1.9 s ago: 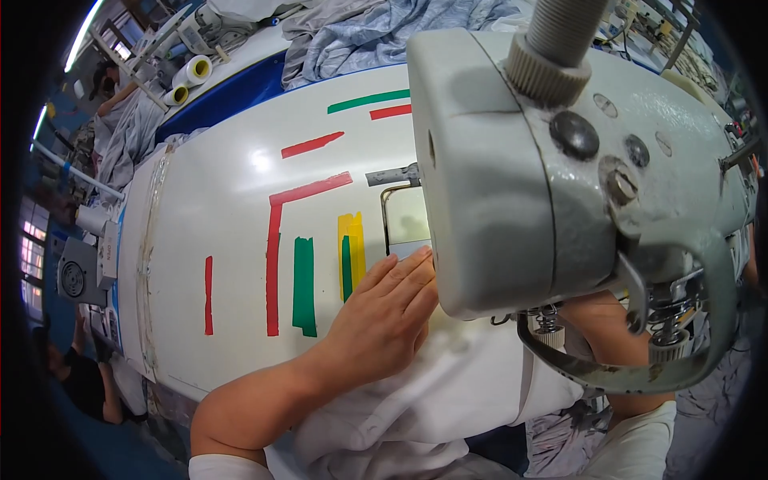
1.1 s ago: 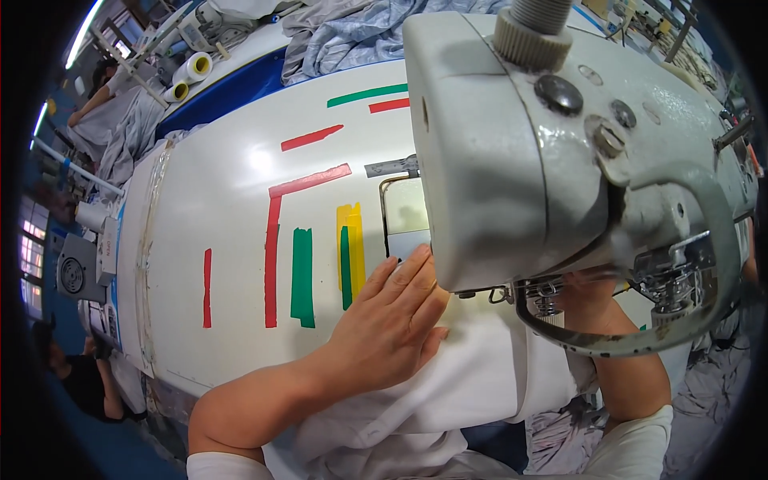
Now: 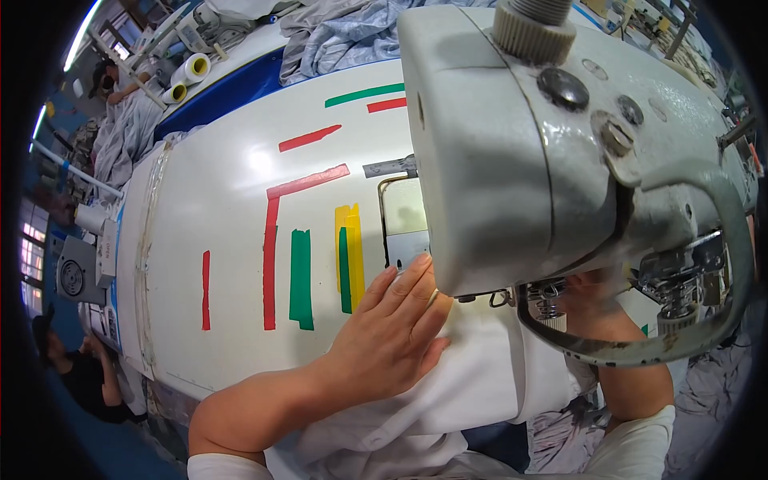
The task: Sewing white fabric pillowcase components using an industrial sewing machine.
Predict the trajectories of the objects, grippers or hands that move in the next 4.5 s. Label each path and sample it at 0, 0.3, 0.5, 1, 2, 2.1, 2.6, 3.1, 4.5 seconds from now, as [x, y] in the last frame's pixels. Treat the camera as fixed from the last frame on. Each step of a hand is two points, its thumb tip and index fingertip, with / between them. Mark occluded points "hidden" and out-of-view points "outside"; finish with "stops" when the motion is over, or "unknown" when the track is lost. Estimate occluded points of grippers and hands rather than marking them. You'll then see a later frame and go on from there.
white fabric pillowcase: [458, 382] [461, 381] [458, 382] [455, 381] [454, 379] [445, 374] [438, 363] [320, 451] [302, 273]
left hand: [442, 342]/[443, 302] [437, 344]/[439, 304] [438, 343]/[441, 302] [432, 324]/[441, 282] [427, 311]/[426, 262] [407, 313]/[400, 263] [333, 453]/[321, 439] [101, 369]/[79, 331] [432, 378]/[458, 341]
right hand: [539, 245]/[548, 220] [520, 269]/[525, 245] [511, 288]/[514, 266] [517, 272]/[521, 255] [520, 263]/[524, 256] [524, 264]/[529, 257] [600, 362]/[600, 344] [587, 397]/[580, 388] [472, 463]/[471, 457]

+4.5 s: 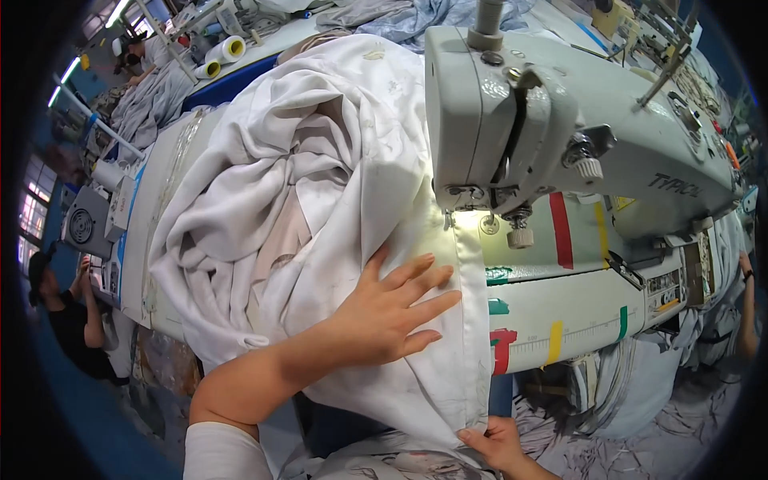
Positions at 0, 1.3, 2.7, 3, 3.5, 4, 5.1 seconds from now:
white fabric pillowcase: [318, 228] [325, 260] [333, 239] [348, 215] [338, 172] [329, 156] [326, 160]
left hand: [423, 332]/[450, 294] [398, 408]/[419, 391] [432, 187]/[441, 169] [435, 155]/[446, 143] [435, 104]/[435, 96] [416, 141]/[421, 126] [405, 250]/[427, 237]
right hand: [455, 437]/[454, 431] [427, 416]/[420, 412] [467, 432]/[453, 418] [465, 401]/[457, 393] [473, 311]/[461, 292] [478, 292]/[467, 273] [466, 259]/[462, 243]

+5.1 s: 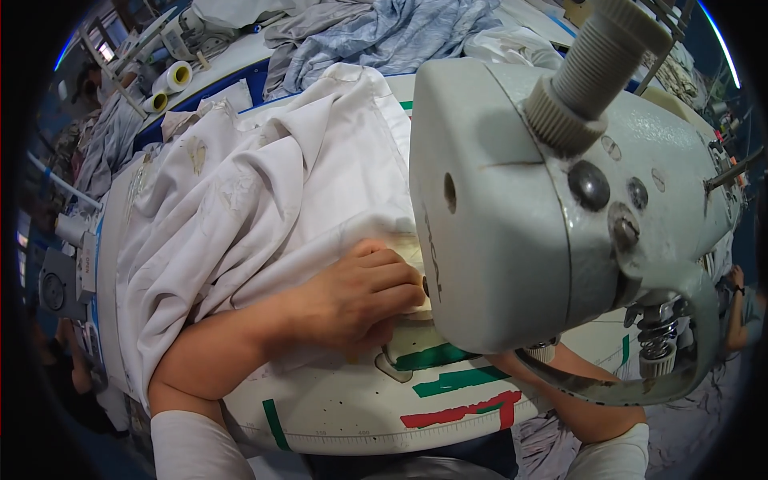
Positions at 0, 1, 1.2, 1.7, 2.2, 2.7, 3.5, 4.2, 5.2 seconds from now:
white fabric pillowcase: [282, 222] [269, 232] [263, 251] [283, 324] [326, 353] [334, 373] [323, 372] [325, 369] [322, 362]
left hand: [389, 324]/[413, 311] [397, 314]/[419, 302] [351, 226]/[368, 197] [287, 298]/[249, 238] [276, 348]/[229, 271] [352, 316]/[359, 279] [426, 398]/[461, 380] [397, 327]/[423, 302] [397, 326]/[427, 299]
right hand: [457, 316]/[452, 299] [473, 315]/[469, 298] [456, 355]/[450, 326] [332, 461]/[324, 428] [470, 472]/[474, 437] [422, 477]/[415, 463] [491, 405]/[488, 397] [526, 320]/[525, 303] [539, 311]/[545, 283]

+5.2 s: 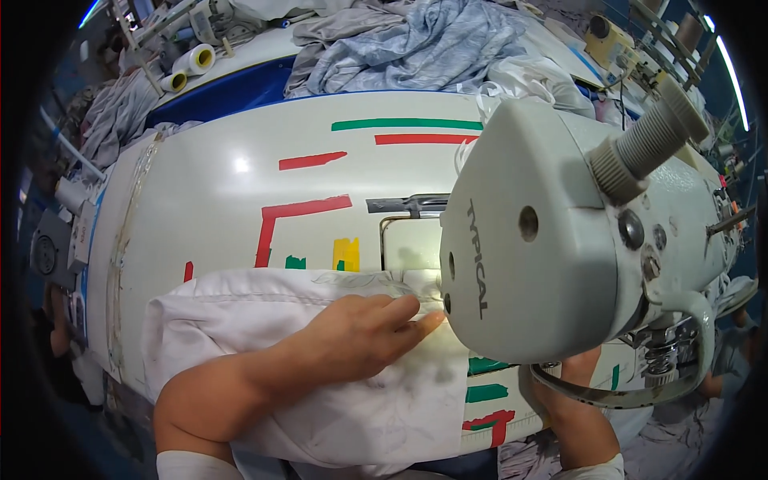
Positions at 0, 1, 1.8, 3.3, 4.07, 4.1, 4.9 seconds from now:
white fabric pillowcase: [324, 366] [325, 371] [318, 369] [333, 373] [340, 321] [340, 319] [312, 324]
left hand: [401, 337]/[434, 313] [401, 302]/[427, 289] [396, 307]/[428, 288] [175, 241]/[182, 243] [252, 181]/[242, 183] [254, 173]/[244, 177] [195, 340]/[174, 324]
right hand: [539, 334]/[547, 307] [513, 312]/[532, 276] [521, 371]/[541, 342] outside [419, 479]/[415, 474] [419, 478]/[415, 473] outside

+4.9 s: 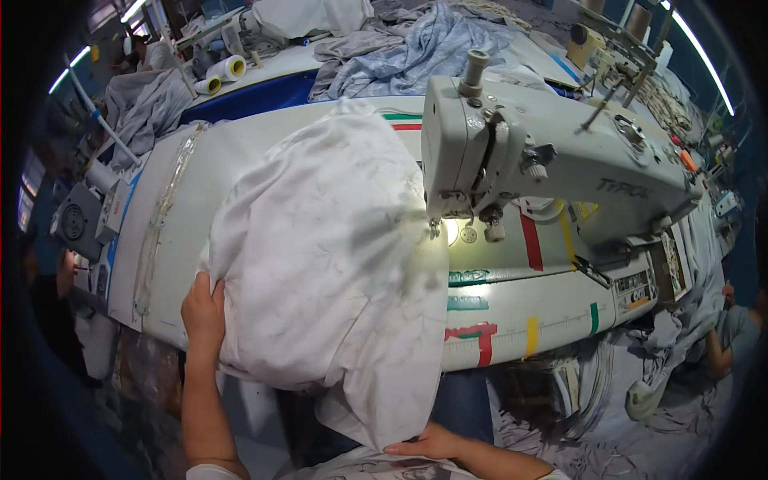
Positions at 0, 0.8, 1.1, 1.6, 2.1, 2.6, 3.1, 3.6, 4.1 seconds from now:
white fabric pillowcase: [330, 270] [321, 291] [330, 298] [342, 278] [347, 245] [336, 237] [346, 234] [350, 231] [347, 322]
left hand: [226, 283]/[209, 269] [183, 159]/[176, 160] [221, 249]/[206, 220] [248, 199]/[241, 202] [269, 139]/[261, 143] [281, 169]/[259, 152] [275, 166]/[262, 173] [292, 134]/[279, 127] [210, 195]/[200, 202]
right hand: [387, 453]/[377, 439] [450, 431]/[472, 397] [416, 404]/[412, 397] [425, 433]/[422, 433] [420, 427]/[413, 420] [414, 434]/[410, 429] [420, 415]/[415, 409] [411, 432]/[404, 412] outside

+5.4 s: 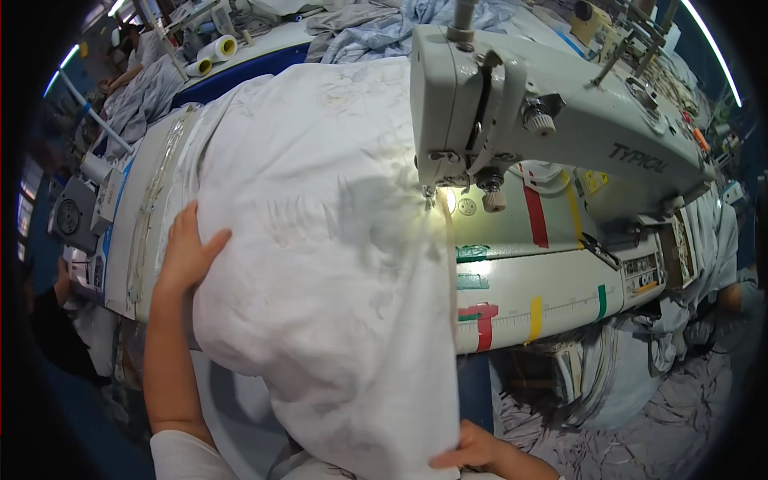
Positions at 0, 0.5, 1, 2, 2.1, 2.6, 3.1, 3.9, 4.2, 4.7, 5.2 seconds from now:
white fabric pillowcase: [330, 252] [323, 238] [331, 213] [331, 208] [337, 206] [311, 228] [323, 244] [338, 205] [330, 203] [329, 207] [298, 221]
left hand: [210, 210]/[200, 211] [223, 167]/[215, 171] [235, 120]/[227, 124] [247, 125]/[239, 131] [252, 112]/[245, 117] [211, 247]/[201, 243] [213, 170]/[203, 171] [237, 114]/[228, 115] [248, 113]/[239, 105] [247, 128]/[238, 129] [227, 263]/[211, 251]
right hand: [430, 462]/[420, 452] [424, 427]/[414, 417] [431, 401]/[427, 398] [425, 391]/[415, 391] [428, 386]/[418, 387] [405, 449]/[400, 434] [429, 457]/[425, 463] [448, 384]/[432, 387] [423, 392]/[415, 395] [446, 382]/[435, 375] [390, 435]/[385, 420]

